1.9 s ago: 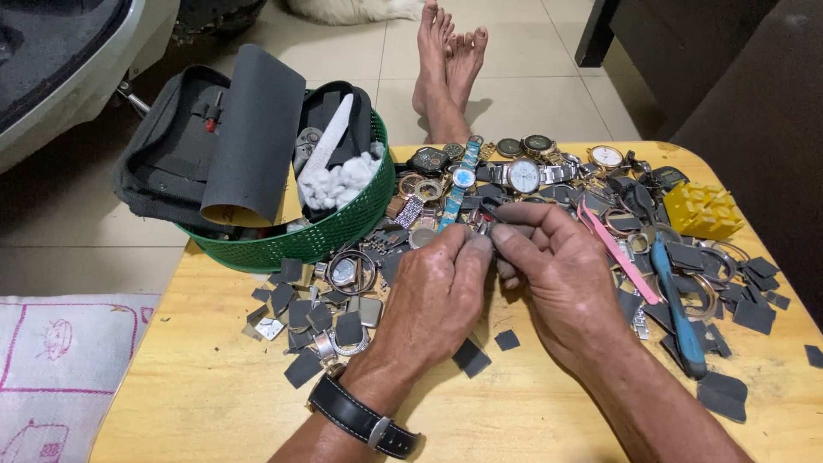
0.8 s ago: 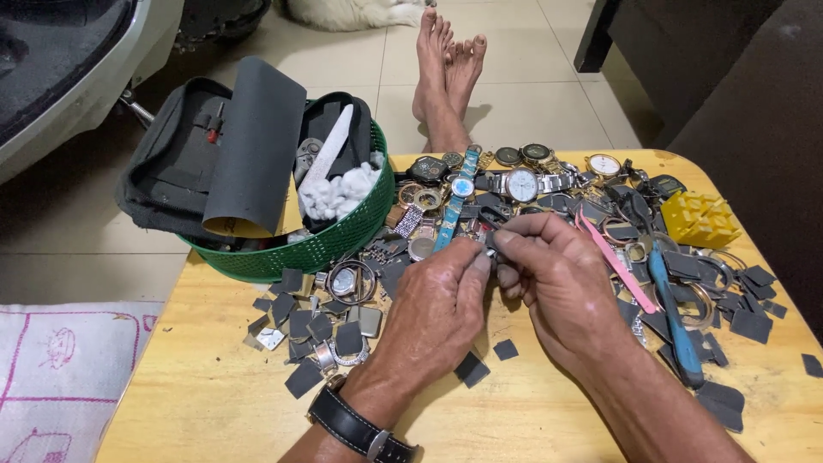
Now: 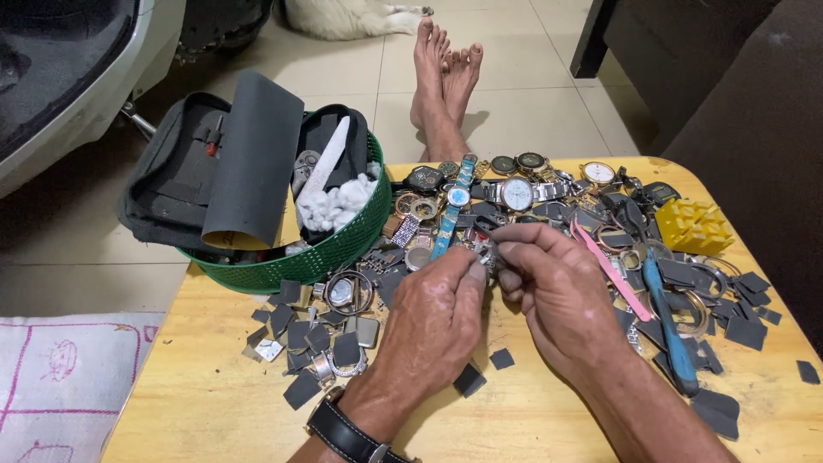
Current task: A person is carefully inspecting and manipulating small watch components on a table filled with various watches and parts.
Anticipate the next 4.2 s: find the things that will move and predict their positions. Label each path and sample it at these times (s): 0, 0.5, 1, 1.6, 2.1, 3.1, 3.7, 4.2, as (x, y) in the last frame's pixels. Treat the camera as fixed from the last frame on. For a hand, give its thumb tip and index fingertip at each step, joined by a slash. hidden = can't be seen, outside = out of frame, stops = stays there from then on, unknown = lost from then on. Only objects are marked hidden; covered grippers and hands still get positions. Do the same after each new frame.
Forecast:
right hand: (509, 249)/(497, 239) (497, 265)/(489, 250) (501, 261)/(483, 244) (497, 259)/(485, 240) (500, 248)/(498, 235) (498, 255)/(496, 239) stops

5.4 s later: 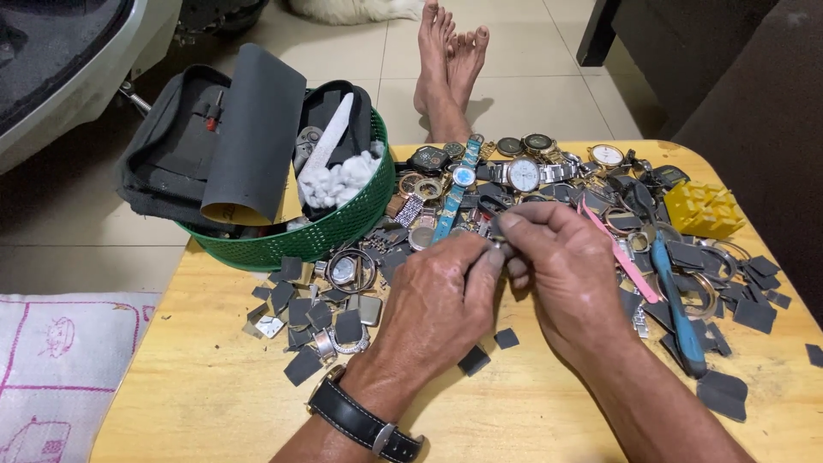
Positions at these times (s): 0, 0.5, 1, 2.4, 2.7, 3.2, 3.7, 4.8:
small round silver watch case: (496, 243) (496, 244) (493, 238) (488, 239) stops
left hand: (494, 257)/(500, 270) (490, 260)/(494, 274) (486, 253)/(493, 266) (482, 248)/(484, 262) (482, 253)/(488, 262) (478, 247)/(485, 257) (478, 246)/(487, 251) (482, 251)/(491, 265)
right hand: (510, 228)/(506, 215) (509, 228)/(507, 217) (508, 228)/(512, 218) (504, 238)/(512, 226) (504, 237)/(507, 217) (501, 238)/(488, 210) (498, 239)/(495, 224) (497, 236)/(497, 216)

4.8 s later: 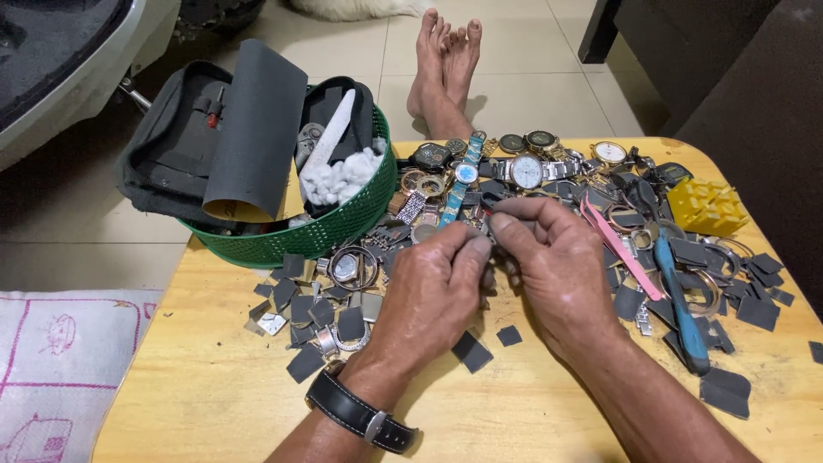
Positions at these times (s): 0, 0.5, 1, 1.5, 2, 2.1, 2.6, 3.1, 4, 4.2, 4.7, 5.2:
left hand: (482, 246)/(491, 260) (478, 243)/(487, 260) (479, 241)/(485, 265) (481, 236)/(489, 266) (467, 243)/(491, 260) (465, 240)/(489, 255) (472, 245)/(492, 258) stops
right hand: (498, 231)/(498, 211) (498, 237)/(496, 216) (497, 238)/(495, 218) (504, 221)/(503, 210) (501, 220)/(501, 208) (501, 228)/(499, 214) (498, 221)/(499, 196) (493, 220)/(499, 210) (496, 214)/(505, 209) (495, 218)/(499, 211) (496, 221)/(499, 211) (486, 218)/(489, 217)

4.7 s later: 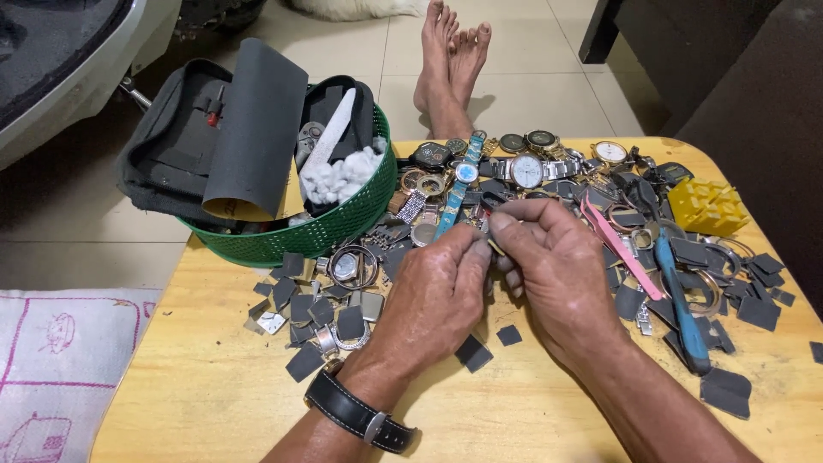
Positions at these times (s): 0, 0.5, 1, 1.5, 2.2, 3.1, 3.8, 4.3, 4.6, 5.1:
small folded sandpaper piece: (495, 244) (490, 245) (493, 240) (491, 241) (493, 237) (493, 237) (497, 233) (497, 232) (497, 233) (499, 227)
left hand: (475, 248)/(495, 263) (475, 245)/(497, 259) (471, 245)/(498, 255) (475, 245)/(493, 259) (474, 245)/(496, 261) (470, 242)/(494, 259) (470, 247)/(499, 260) (478, 243)/(498, 253) (473, 241)/(498, 252) (466, 232)/(493, 241)

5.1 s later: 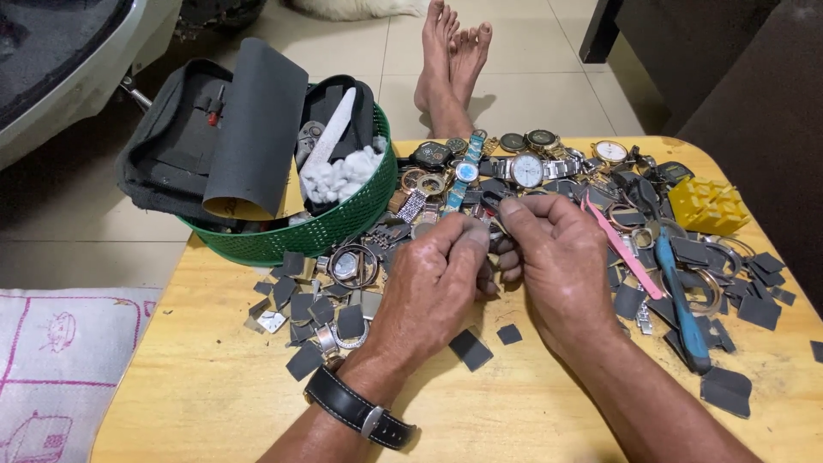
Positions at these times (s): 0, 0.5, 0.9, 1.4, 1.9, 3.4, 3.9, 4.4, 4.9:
large metal bezel ring: (354, 265) (354, 265) (354, 265) (354, 265) (354, 265) hidden hidden (410, 270) (393, 257)
left hand: (467, 229)/(494, 238) (460, 231)/(474, 224) (475, 245)/(483, 242) (490, 260)/(491, 255) (476, 253)/(482, 246) (405, 251)/(408, 242) (416, 265)/(410, 236) (359, 268)/(359, 251) (369, 248)/(352, 226)
right hand: (505, 205)/(508, 208) (516, 209)/(523, 202) (514, 219)/(523, 201) (501, 236)/(489, 222) (504, 256)/(496, 226) (546, 244)/(556, 217) (502, 263)/(516, 227) (500, 266)/(510, 237) (468, 295)/(444, 291)

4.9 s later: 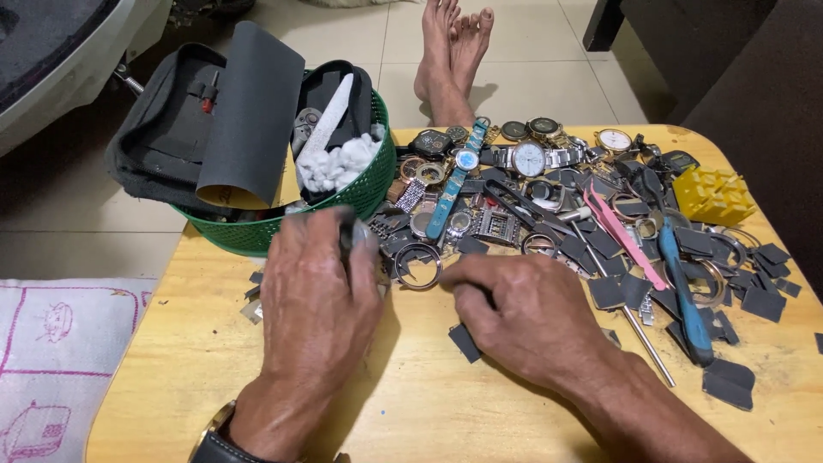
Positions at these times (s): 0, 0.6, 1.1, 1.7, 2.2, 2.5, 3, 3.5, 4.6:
small rectangular gold piece: hidden (428, 231) (476, 237) (474, 234) (473, 236) (476, 236) (476, 228) (478, 233) (479, 237)
left hand: (367, 241)/(350, 219) (421, 239)/(446, 230) (468, 235)/(484, 231) (466, 223)/(482, 213) (460, 227)/(474, 217) (467, 229)/(483, 224) (464, 223)/(464, 215) (466, 226)/(473, 220) (469, 226)/(473, 227)
right hand: (468, 288)/(443, 285) (458, 281)/(436, 279) (497, 233)/(489, 207) (493, 236)/(487, 228) (491, 239)/(489, 226) stops

